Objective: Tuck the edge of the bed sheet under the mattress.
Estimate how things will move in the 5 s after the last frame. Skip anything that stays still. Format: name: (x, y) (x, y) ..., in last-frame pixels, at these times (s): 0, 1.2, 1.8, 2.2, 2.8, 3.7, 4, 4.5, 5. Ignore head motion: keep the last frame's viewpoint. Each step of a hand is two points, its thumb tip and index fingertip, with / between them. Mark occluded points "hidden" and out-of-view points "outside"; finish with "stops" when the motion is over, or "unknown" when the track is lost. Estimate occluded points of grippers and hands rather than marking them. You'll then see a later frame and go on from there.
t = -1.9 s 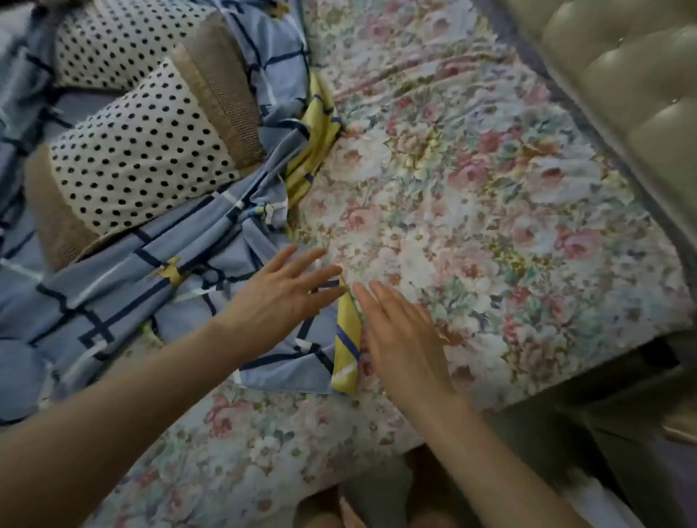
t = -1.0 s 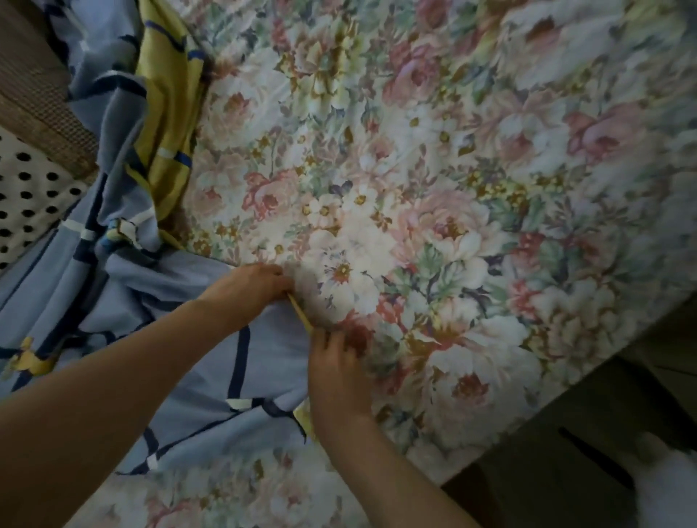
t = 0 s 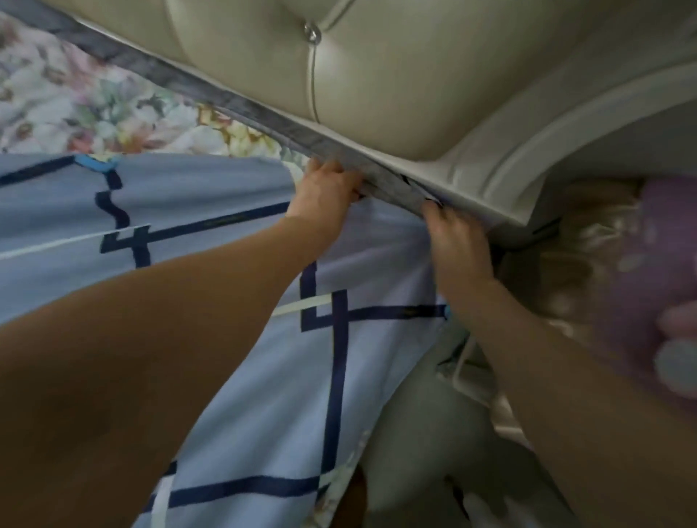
blue patterned bed sheet: (283, 348) outside outside outside (49, 173) outside (63, 290) (86, 393) (86, 393)
left hand: (346, 185)/(350, 183) outside outside/(36, 219) (14, 250)/(29, 230) (5, 21)/(22, 17) (157, 286)/(143, 244) (282, 434)/(271, 358) (269, 464)/(279, 404) outside
right hand: (440, 228)/(434, 221) (84, 150)/(19, 83) (106, 286)/(103, 291) (116, 259)/(97, 251) (121, 71)/(122, 78) (184, 297)/(172, 259) (334, 341)/(309, 297) (382, 353)/(366, 283) outside

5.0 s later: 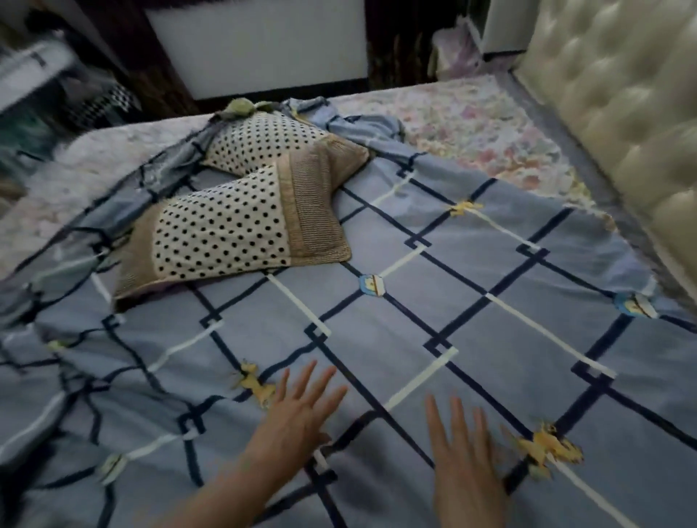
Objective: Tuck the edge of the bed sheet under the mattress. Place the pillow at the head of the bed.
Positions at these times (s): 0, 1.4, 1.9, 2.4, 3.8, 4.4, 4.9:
blue patterned bed sheet: (348, 327) (348, 327) (348, 327) (348, 327) (343, 424) (360, 451) (387, 481)
polka dot pillow with brown ends: (229, 229) (222, 220) (240, 268) (430, 289) (606, 381) stops
left hand: (316, 477)/(333, 405) (229, 246)/(226, 224) (247, 309)/(238, 272) (396, 309)/(426, 294) outside outside outside
right hand: (453, 505)/(435, 401) (247, 241)/(232, 224) (245, 291)/(245, 269) (435, 330)/(434, 312) outside outside outside

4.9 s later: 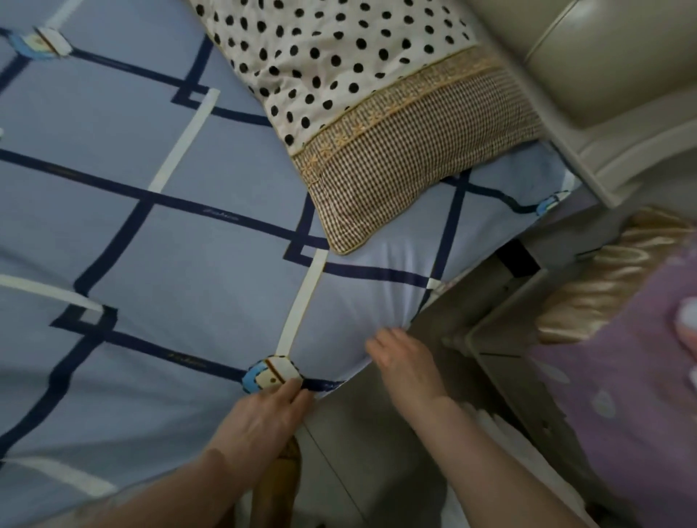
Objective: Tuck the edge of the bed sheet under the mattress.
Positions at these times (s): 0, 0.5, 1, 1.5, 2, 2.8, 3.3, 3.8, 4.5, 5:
blue patterned bed sheet: (185, 240) (25, 262) outside outside outside outside outside outside outside outside
left hand: (291, 414)/(316, 390) outside outside outside outside outside outside outside outside outside
right hand: (397, 379)/(381, 366) outside (95, 433)/(70, 432) outside outside outside outside outside outside outside

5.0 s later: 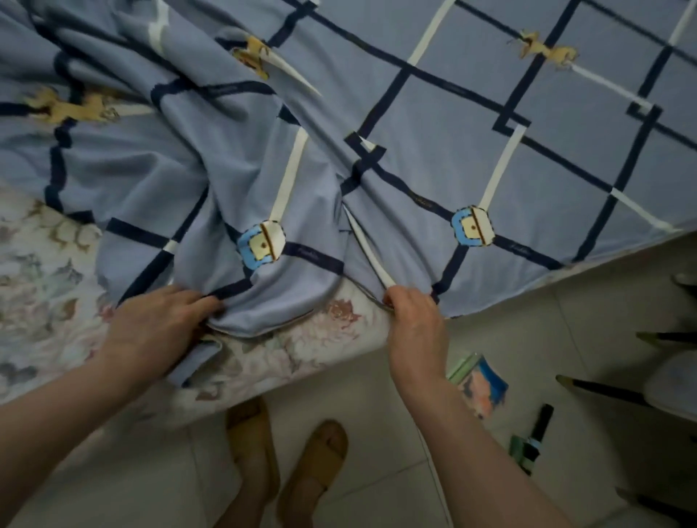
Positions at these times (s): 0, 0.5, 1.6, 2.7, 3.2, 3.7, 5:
blue patterned bed sheet: (348, 152) (341, 168) (313, 168) (223, 173) (162, 168) outside outside
left hand: (197, 345)/(210, 317) (324, 273)/(341, 248) (203, 373)/(206, 363) (152, 329)/(153, 307) (74, 323)/(97, 318) outside outside
right hand: (397, 316)/(390, 307) (313, 316)/(303, 290) (313, 395)/(291, 374) (181, 353)/(170, 341) (106, 394)/(95, 389) outside outside

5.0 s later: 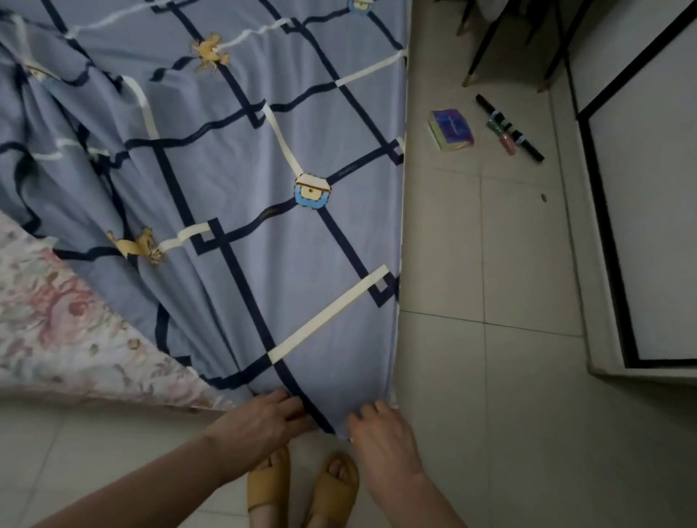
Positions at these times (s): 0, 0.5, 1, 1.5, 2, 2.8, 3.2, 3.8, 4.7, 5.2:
blue patterned bed sheet: (251, 185) (189, 193) (187, 201) (142, 218) (47, 168) outside outside outside outside outside
left hand: (279, 449)/(313, 435) (165, 393)/(169, 387) (125, 295)/(136, 290) (55, 398)/(68, 402) outside outside outside outside outside outside
right hand: (361, 491)/(356, 466) (206, 435)/(191, 406) (183, 350)/(184, 340) (145, 440)/(132, 417) outside outside outside outside outside outside

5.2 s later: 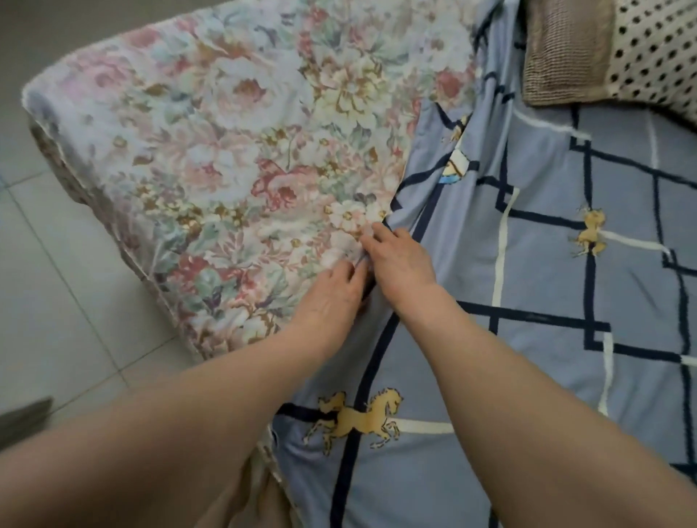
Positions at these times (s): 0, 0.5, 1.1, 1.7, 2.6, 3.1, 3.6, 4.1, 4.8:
blue patterned bed sheet: (534, 294) (426, 225) (287, 156) (304, 70) (159, 29) (183, 14) (295, 3) outside outside
left hand: (359, 292)/(366, 249) (261, 260)/(264, 223) (136, 251)/(126, 233) (171, 47)/outside (24, 51)/(14, 63) (44, 46)/(60, 42) (165, 46)/(189, 11) (220, 43)/(237, 30) outside
right hand: (381, 254)/(370, 239) (294, 208)/(283, 198) (122, 227)/(80, 199) (203, 58)/(188, 38) (89, 55)/(81, 54) (83, 50)/(65, 24) outside outside outside

